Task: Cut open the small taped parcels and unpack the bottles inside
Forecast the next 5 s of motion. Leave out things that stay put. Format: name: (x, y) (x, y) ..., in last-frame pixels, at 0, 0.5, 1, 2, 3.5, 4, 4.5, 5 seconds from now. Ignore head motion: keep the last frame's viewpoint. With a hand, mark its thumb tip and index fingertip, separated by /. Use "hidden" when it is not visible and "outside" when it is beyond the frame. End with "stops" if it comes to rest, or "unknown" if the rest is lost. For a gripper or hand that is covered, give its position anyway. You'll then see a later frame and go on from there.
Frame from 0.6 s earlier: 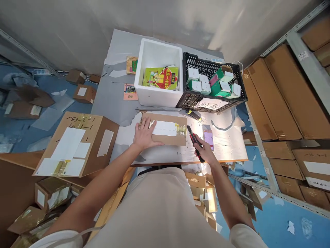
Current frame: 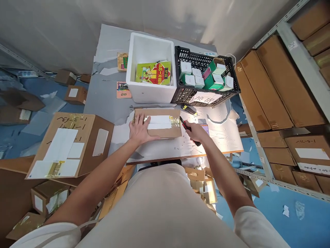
red and black utility knife: (190, 132) (190, 137) (190, 140) (188, 133) (186, 137) (187, 143) (193, 136) (186, 130)
left hand: (158, 138)/(150, 118) (159, 137)/(149, 118) (159, 139)/(149, 119) (157, 139)/(146, 115) (158, 139)/(150, 116) (159, 140)/(150, 117) (157, 135)/(150, 118) (158, 140)/(156, 131)
right hand: (188, 133)/(184, 125) (189, 135)/(184, 130) (188, 139)/(184, 132) (188, 133)/(190, 124) (187, 142)/(186, 131) (188, 146)/(186, 135) (194, 138)/(197, 130) (189, 133)/(187, 131)

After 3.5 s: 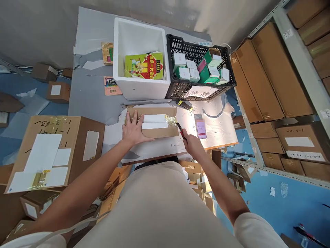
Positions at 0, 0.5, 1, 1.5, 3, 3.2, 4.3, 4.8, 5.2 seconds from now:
small taped cardboard parcel: (153, 123) (153, 122) (154, 121) (153, 122) (151, 121) (153, 122) (154, 117) stops
red and black utility knife: (183, 135) (185, 142) (192, 133) (184, 125) hidden (186, 135) stops
left hand: (154, 139)/(144, 115) (155, 140)/(144, 115) (153, 134)/(144, 116) (154, 139)/(151, 129) (128, 144)/(133, 116) (130, 140)/(134, 115) (140, 125)/(140, 101) (141, 130)/(141, 101) (135, 126)/(140, 102)
right hand: (184, 140)/(183, 128) (185, 144)/(183, 133) (191, 134)/(194, 126) (186, 130)/(184, 127) (163, 137)/(163, 126) (167, 135)/(167, 135) (174, 131)/(170, 130) (169, 134)/(167, 125) (189, 130)/(185, 124)

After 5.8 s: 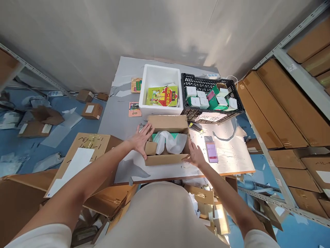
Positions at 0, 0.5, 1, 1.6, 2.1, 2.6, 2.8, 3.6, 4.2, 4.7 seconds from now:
green and white product box: (172, 137) (172, 137) (170, 138) (167, 139) (167, 136) (165, 135) (163, 126) (173, 165) (161, 164) (163, 165)
left hand: (148, 157)/(154, 128) (149, 157)/(154, 129) (148, 155)/(154, 129) (148, 155)/(154, 130) (149, 156)/(154, 129) (149, 154)/(154, 129) (151, 152)/(154, 126) (152, 173)/(137, 156) (165, 179)/(163, 164) (163, 175)/(163, 159)
right hand: (182, 160)/(187, 139) (182, 155)/(180, 140) unknown

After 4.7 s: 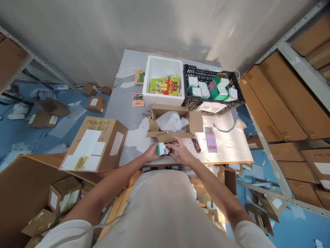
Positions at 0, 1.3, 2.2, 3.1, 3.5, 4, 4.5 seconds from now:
green and white product box: (164, 149) (165, 148) (163, 151) (162, 142) stops
light blue bottle: hidden (166, 148) (162, 150) (178, 112) (180, 112) (188, 112) (190, 115)
left hand: (164, 158)/(164, 144) (158, 150)/(164, 139) (164, 157)/(165, 142) (161, 130)/(169, 125) (164, 131)/(169, 126) (176, 134)/(172, 126) (177, 133)/(173, 125)
right hand: (170, 154)/(167, 147) (169, 149)/(166, 149) (166, 157)/(163, 146) (190, 94)/(187, 87) (195, 93)/(191, 87) (211, 96)/(200, 89) (213, 101)/(205, 94)

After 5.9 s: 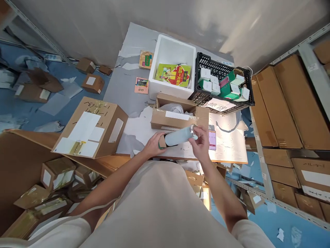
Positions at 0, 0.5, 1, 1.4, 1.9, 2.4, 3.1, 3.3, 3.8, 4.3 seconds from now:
green and white product box: (163, 142) (163, 145) (163, 142) (166, 144) (165, 148) (166, 146) (165, 141) (165, 140) (168, 142) (207, 122)
light blue bottle: (179, 136) (166, 143) (162, 142) hidden hidden hidden hidden hidden hidden hidden
left hand: (166, 148)/(167, 134) (164, 153)/(165, 138) (163, 151)/(155, 137) (164, 153)/(163, 138) (165, 157)/(161, 134) (164, 155)/(165, 134) (165, 149)/(167, 132) (166, 149)/(168, 132) (161, 132)/(163, 122) (160, 125)/(163, 116)
right hand: (187, 139)/(192, 131) (164, 148)/(169, 142) (169, 148)/(169, 142) (172, 132)/(171, 128) (173, 139)/(174, 135) (172, 149)/(171, 143) (165, 149)/(164, 139) (165, 148)/(163, 137) (168, 151)/(168, 140) (209, 131)/(218, 116)

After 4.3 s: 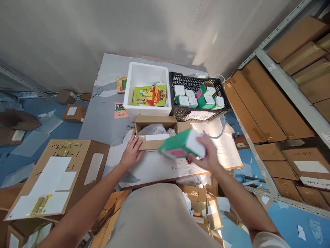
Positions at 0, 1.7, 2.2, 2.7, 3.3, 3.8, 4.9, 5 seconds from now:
small taped cardboard parcel: (156, 134) (160, 152) (235, 210) outside outside outside hidden hidden
white packing wrap: (155, 130) (160, 151) (193, 175) (233, 203) (236, 209) (236, 209) hidden hidden
large cardboard box with white labels: (59, 177) (59, 177) (59, 177) hidden hidden hidden (53, 180) (58, 179)
right hand: (188, 153)/(192, 137) (172, 170)/(172, 170) unknown

